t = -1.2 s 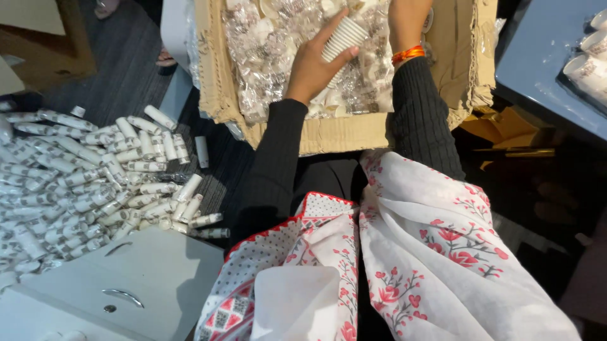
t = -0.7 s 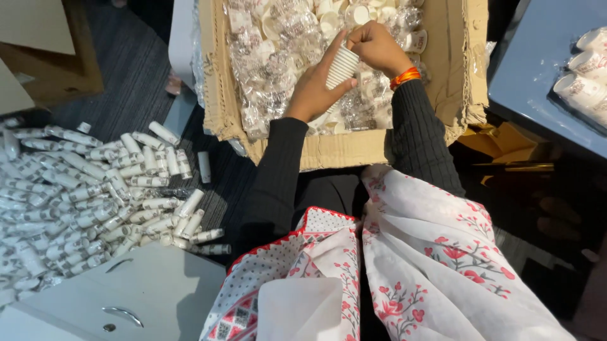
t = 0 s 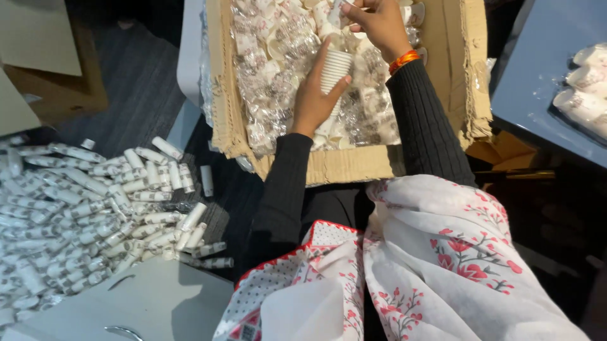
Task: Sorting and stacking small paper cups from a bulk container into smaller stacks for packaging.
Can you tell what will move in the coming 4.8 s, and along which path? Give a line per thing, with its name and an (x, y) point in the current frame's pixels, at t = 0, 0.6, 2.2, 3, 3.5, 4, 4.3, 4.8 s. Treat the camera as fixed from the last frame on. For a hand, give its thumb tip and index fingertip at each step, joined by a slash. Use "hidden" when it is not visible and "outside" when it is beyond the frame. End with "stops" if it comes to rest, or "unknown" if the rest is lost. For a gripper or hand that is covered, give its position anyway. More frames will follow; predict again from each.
stack of white paper cups: (333, 83) (327, 84) (336, 80) (323, 78) (314, 80) (304, 75) (315, 78) (341, 81)
single white paper cup: (340, 12) (335, 55) hidden hidden hidden hidden hidden hidden
left hand: (350, 79)/(326, 38) (340, 84)/(323, 45) (351, 80)/(329, 40) (335, 64)/(306, 31) (316, 61)/(292, 38) (295, 58)/(298, 43) (316, 68)/(290, 35) (329, 71)/(331, 40)
right hand: (348, 10)/(351, 16) (346, 64)/(342, 40) (359, 26)/(349, 24) (390, 51)/(380, 39) (369, 54)/(361, 48) (356, 87)/(353, 91) (339, 92)/(354, 53) (330, 110)/(364, 38)

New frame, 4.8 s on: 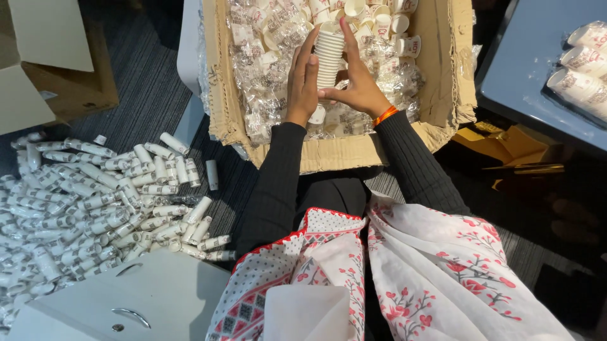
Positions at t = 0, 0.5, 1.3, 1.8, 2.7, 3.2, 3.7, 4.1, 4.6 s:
stack of white paper cups: (325, 69) (327, 70) (379, 32) (365, 49) (349, 84) (341, 94) (334, 103) (342, 100) (348, 104)
left hand: (311, 59)/(314, 29) (297, 50)/(297, 33) (315, 72)/(315, 68) (328, 77)/(330, 55) (336, 88)/(338, 62) unknown
right hand: (316, 98)/(345, 24) (321, 95)/(345, 22) (384, 38)/(429, 4) (361, 62)/(437, 16) (371, 82)/(373, 66) unknown

